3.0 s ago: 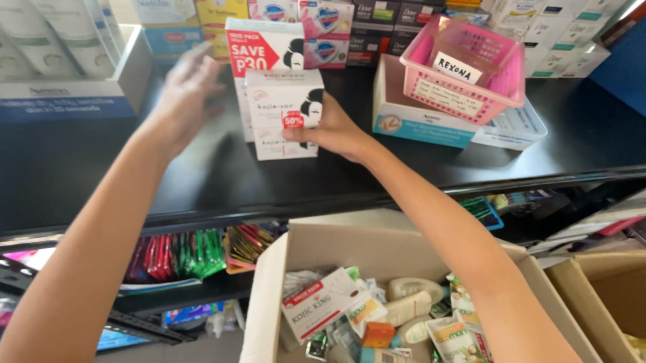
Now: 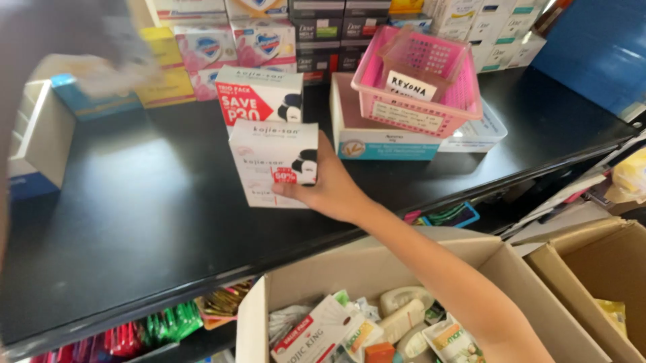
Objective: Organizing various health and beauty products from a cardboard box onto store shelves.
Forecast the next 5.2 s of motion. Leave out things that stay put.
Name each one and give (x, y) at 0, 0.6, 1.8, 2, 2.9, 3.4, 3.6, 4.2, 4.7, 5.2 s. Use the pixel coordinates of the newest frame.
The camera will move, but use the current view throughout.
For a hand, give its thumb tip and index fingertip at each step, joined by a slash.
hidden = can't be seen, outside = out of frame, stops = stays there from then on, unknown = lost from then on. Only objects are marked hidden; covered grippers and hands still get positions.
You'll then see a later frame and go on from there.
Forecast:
stack of white Kojie-san soap packs: (268, 141) (272, 146) (275, 140) (275, 142) (279, 136) (307, 124) (305, 121) (301, 119) stops
white Dr. Kaufmann IR soap box: hidden (242, 59) (222, 78) (222, 78) (222, 78) (222, 78) (222, 78) (232, 54) (173, 71) (180, 76)
blue Myra soap box: (96, 99) (96, 99) (96, 99) (96, 99) (157, 101) (179, 101) (189, 106) stops
right hand: (276, 188)/(295, 135) (279, 192)/(297, 136) (279, 192)/(297, 134) (281, 192)/(299, 133) (282, 185)/(297, 131) (298, 162)/(321, 121) (298, 161)/(323, 119) (295, 162)/(322, 116) stops

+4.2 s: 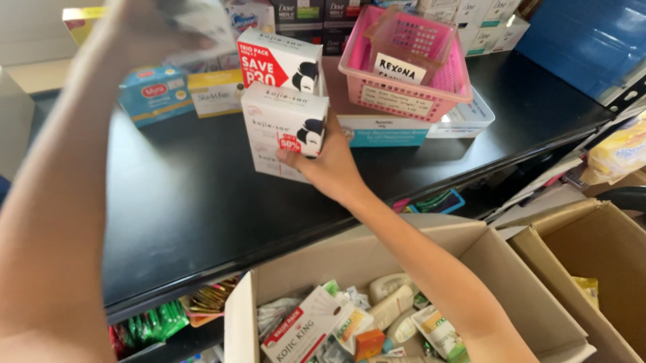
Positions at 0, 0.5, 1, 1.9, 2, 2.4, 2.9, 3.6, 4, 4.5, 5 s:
stack of white Kojie-san soap packs: (284, 107) (281, 107) (280, 106) (280, 108) (278, 109) (275, 110) (273, 110) (271, 109) stops
white Dr. Kaufmann IR soap box: (202, 30) (134, 51) (134, 52) (177, 1) (183, 1) (181, 10) (179, 7) (183, 7) stops
blue Myra soap box: (155, 94) (155, 94) (155, 96) (201, 56) (203, 56) (202, 62) stops
left hand: (203, 55)/(186, 15) (138, 66)/(109, 16) (148, 85)/(133, 54) (197, 39)/(186, 12) (202, 41)/(192, 15) (204, 45)/(196, 24) (198, 30)/(199, 21) (202, 37)/(195, 19) (196, 40)/outside (198, 18)/(195, 11) (202, 23)/outside
right hand: (279, 153)/(306, 103) (277, 154)/(304, 103) (276, 155)/(303, 103) (273, 155)/(302, 104) (272, 155)/(299, 104) (272, 157)/(298, 104) (269, 157)/(296, 102) (268, 156)/(295, 101) (267, 155)/(296, 99) stops

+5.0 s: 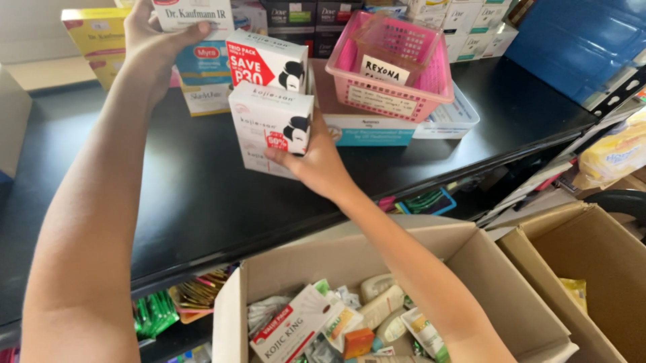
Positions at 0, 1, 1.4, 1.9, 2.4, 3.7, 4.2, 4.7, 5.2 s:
stack of white Kojie-san soap packs: (270, 107) (259, 110) (230, 115) (48, 82) (44, 62) (44, 51) (41, 47) stops
blue Myra soap box: (204, 61) (184, 61) stops
left hand: (207, 27)/(182, 2) (220, 94)/(180, 32) (248, 136)/(202, 74) (85, 92)/(20, 52) (92, 101)/(14, 64) (79, 94)/(26, 73) (91, 97)/(9, 80) (96, 95)/(14, 91) (97, 88)/(7, 87)
right hand: (266, 152)/(294, 97) (264, 155)/(281, 107) (240, 159)/(253, 100) (184, 155)/(180, 124) (87, 114)/(79, 73) (108, 97)/(96, 61) (107, 95)/(101, 71) (99, 91)/(104, 82) (110, 96)/(107, 85)

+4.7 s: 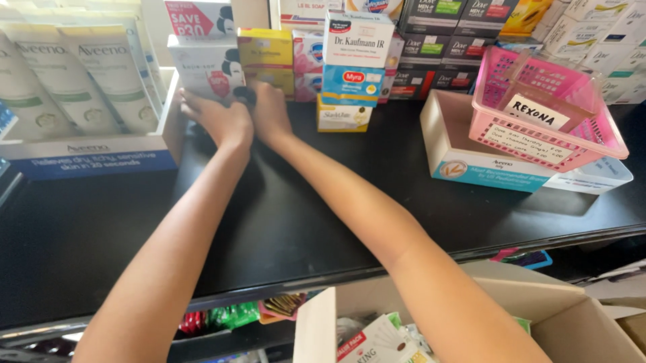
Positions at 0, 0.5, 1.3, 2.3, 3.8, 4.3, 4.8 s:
white Dr. Kaufmann IR soap box: (358, 41) (358, 41) (360, 33) (384, 34) (393, 39) (398, 38) (405, 38)
blue Myra soap box: (352, 84) (352, 84) (363, 77) (382, 75) (388, 77) (390, 77) (399, 75)
white and yellow SkinWhite soap box: (343, 117) (343, 117) (367, 112) (377, 108) (380, 111) (382, 108) (391, 106)
left hand: (231, 99)/(177, 90) (235, 94)/(175, 87) (328, 46)/(316, 39) (347, 56)/(342, 45) (363, 65)/(350, 39) (270, 55)/(270, 1) (266, 73)/(269, 36)
right hand: (237, 96)/(241, 89) (243, 101)/(242, 92) (389, 45)/(379, 41) (394, 61)/(396, 50) (400, 60)/(399, 49) (403, 61)/(399, 52) (404, 61)/(392, 58)

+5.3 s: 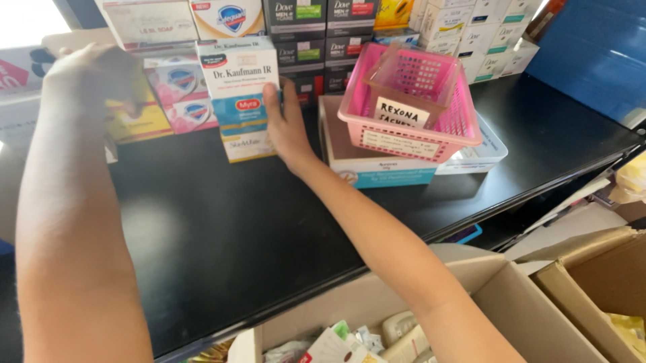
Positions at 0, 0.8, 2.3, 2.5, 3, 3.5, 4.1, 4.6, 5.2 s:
white Dr. Kaufmann IR soap box: (239, 69) (237, 72) (234, 74) (233, 75) (236, 75) (232, 76) (234, 77) (232, 68) (122, 72)
blue Myra soap box: (244, 112) (242, 115) (240, 117) (240, 119) (242, 118) (236, 118) (237, 117) (237, 111) (146, 121)
white and yellow SkinWhite soap box: (248, 145) (246, 148) (246, 150) (247, 151) (248, 151) (243, 150) (243, 150) (243, 146) (166, 160)
pair of yellow Dr. Kaufmann soap boxes: (136, 106) (135, 108) (193, 122) (193, 123) (190, 109) (182, 106) (175, 107) (145, 107) (145, 107)
left hand: (101, 123)/(107, 90) (129, 125)/(140, 95) (200, 125)/(202, 90) (205, 124)/(195, 63) (216, 131)/(153, 66) (226, 115)/(145, 71) (215, 121)/(176, 72) (186, 103)/(162, 77) (97, 104)/(101, 94)
right hand: (268, 85)/(265, 80) (267, 88)/(265, 80) (264, 92)/(263, 82) (264, 93)/(263, 83) (266, 94)/(263, 82) (260, 93)/(258, 83) (261, 94)/(257, 85) (259, 87)/(268, 77) (154, 99)/(166, 90)

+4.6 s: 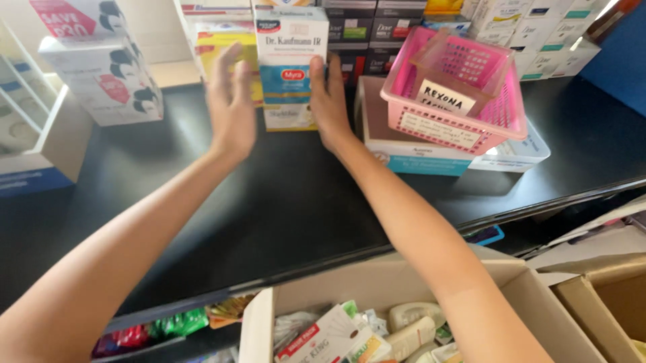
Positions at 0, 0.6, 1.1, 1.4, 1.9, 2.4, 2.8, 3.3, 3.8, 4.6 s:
white Dr. Kaufmann IR soap box: (292, 37) (191, 29) (128, 33) (126, 33) (128, 32) (124, 33) (126, 33) (125, 29) (128, 28) (120, 27)
blue Myra soap box: (289, 82) (205, 79) (149, 84) (149, 81) (150, 82) (150, 81) (144, 80) (145, 77) (146, 76) (151, 78)
white and yellow SkinWhite soap box: (290, 117) (217, 120) (164, 123) (168, 121) (163, 122) (163, 119) (166, 118) stops
left hand: (245, 66)/(226, 39) (165, 57)/(167, 49) (112, 54)/(126, 58) (113, 55)/(109, 50) (113, 44)/(111, 36) (110, 48)/(98, 34) (161, 110)/(152, 86) (155, 104)/(151, 88) (153, 103)/(152, 89) (164, 114)/(149, 89)
right hand: (316, 59)/(323, 52) (219, 58)/(227, 52) (168, 54)/(173, 47) (164, 53)/(171, 40) (170, 50)/(174, 51) (162, 73)/(175, 61) (171, 93)/(190, 77) (161, 89)/(176, 59) (164, 88)/(178, 61) (133, 50)/outside

